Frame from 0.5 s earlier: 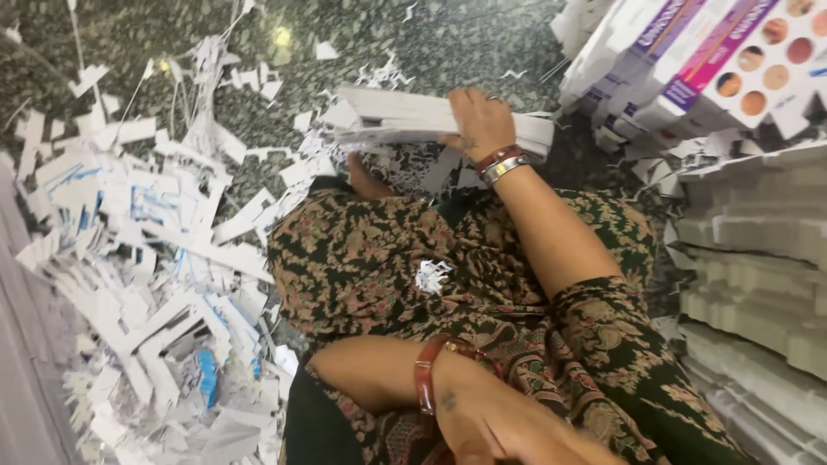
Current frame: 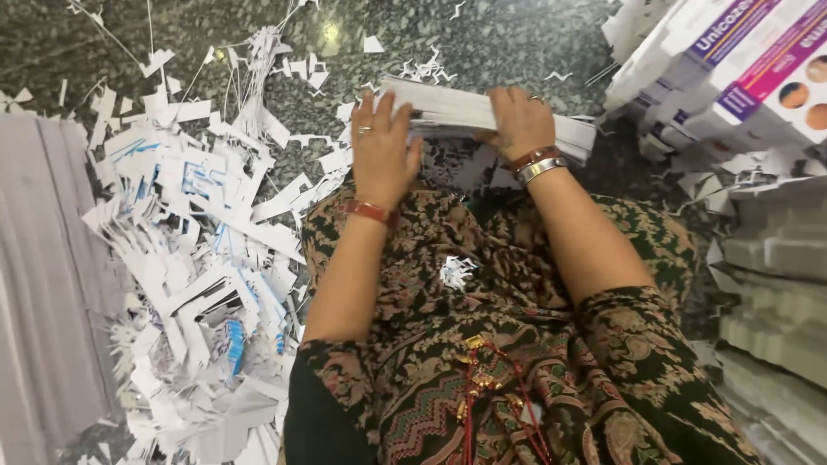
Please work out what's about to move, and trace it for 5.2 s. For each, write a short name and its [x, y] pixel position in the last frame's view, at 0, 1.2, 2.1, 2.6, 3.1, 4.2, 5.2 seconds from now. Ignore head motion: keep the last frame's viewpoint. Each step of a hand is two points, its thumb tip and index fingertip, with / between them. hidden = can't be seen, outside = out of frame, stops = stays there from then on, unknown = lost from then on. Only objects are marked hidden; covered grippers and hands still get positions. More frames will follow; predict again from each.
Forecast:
stack of white die-cut cardboard pieces: [481, 119] [485, 113] [485, 111] [458, 117] [453, 115] [471, 102] [432, 127]
left hand: [417, 140]/[405, 100] [418, 160]/[425, 153] [410, 147]/[393, 147] [392, 130]/[365, 97] [370, 119]/[357, 99] [409, 129]/[408, 85] [380, 136]/[390, 99]
right hand: [477, 139]/[491, 96] [482, 134]/[499, 93] [490, 132]/[503, 94] [472, 117]/[469, 91] [472, 115]/[465, 90] outside outside

